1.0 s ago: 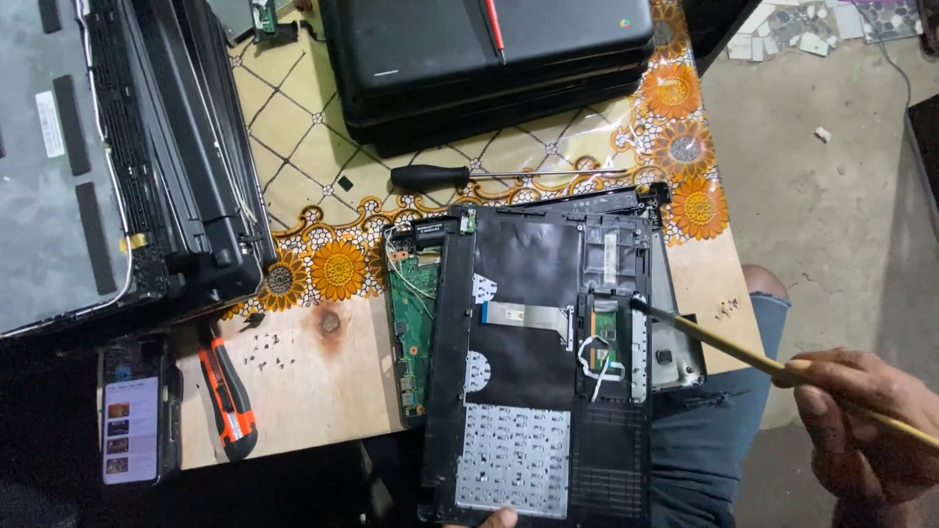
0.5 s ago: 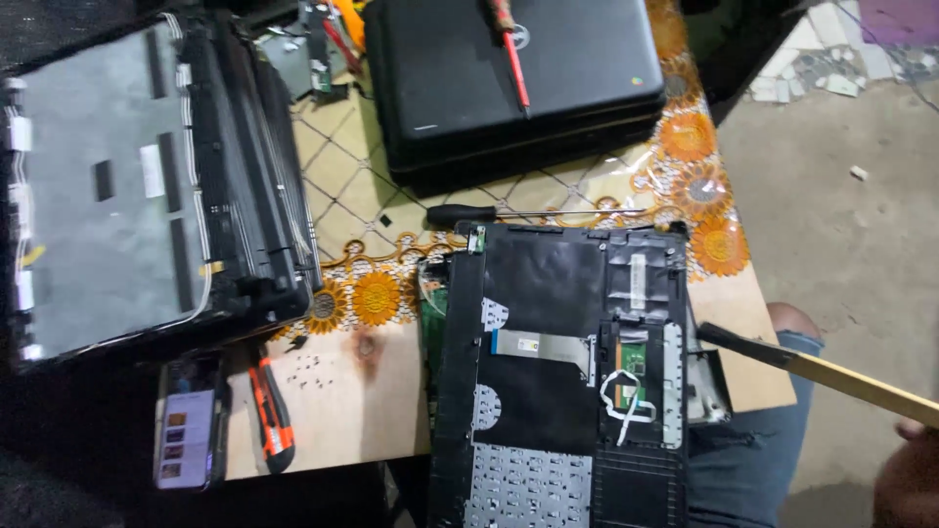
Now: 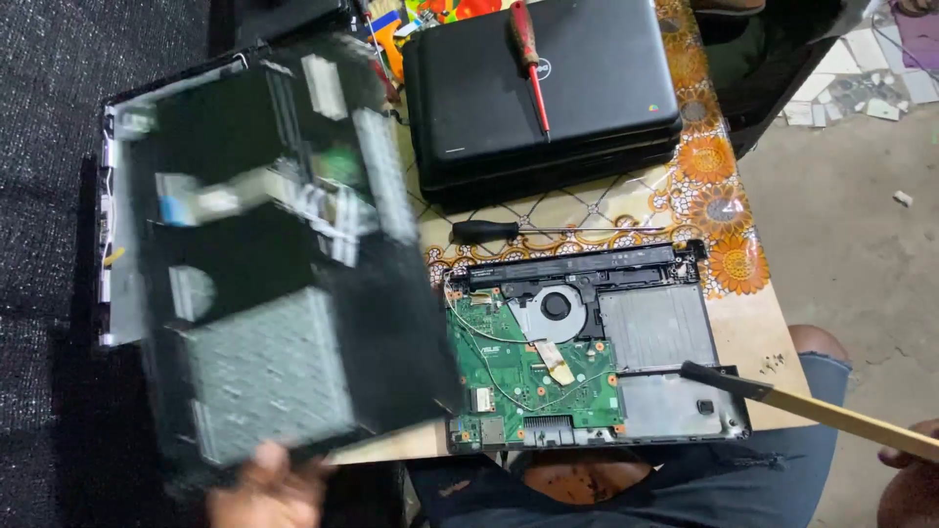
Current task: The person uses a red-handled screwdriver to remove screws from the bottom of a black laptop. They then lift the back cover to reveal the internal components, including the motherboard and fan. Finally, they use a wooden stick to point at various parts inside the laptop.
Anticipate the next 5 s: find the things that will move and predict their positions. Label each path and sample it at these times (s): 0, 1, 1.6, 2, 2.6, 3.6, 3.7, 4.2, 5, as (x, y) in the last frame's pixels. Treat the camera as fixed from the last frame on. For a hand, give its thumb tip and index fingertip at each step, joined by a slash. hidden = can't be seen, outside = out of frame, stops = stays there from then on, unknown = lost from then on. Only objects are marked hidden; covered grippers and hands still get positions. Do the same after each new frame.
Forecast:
black laptop keyboard cover panel: (279, 257) (184, 186) (194, 194) (222, 192) stops
wooden-handled brush: (825, 412) (824, 429) (814, 436) (802, 428) (725, 304) (600, 183) (596, 182) (587, 195) (576, 199)
left hand: (277, 452)/(237, 408) (149, 290)/(142, 287) (126, 339)/(120, 346) (114, 355)/(140, 348) (353, 410)/(339, 386) (458, 393)/(449, 376) stops
right hand: (877, 509)/(891, 440) (934, 455)/(888, 429) (906, 464)/(863, 439) (877, 448)/(838, 429) (767, 329)/(731, 298) (640, 177)/(657, 169) (654, 153)/(659, 171) (640, 178)/(648, 178) (597, 229)/(603, 224)

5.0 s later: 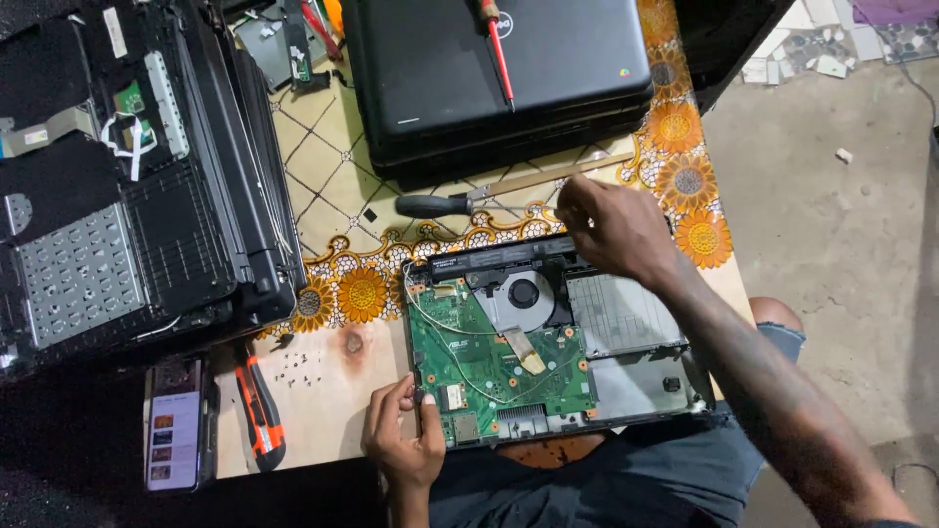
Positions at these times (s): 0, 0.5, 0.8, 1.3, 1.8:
long black-handled screwdriver: (491, 207) (815, 374) (816, 428) (776, 433) (768, 436)
right hand: (564, 212)/(570, 207) (693, 393)/(687, 382) (668, 433)/(669, 421) (677, 451)/(657, 413) (653, 411)/(641, 401)

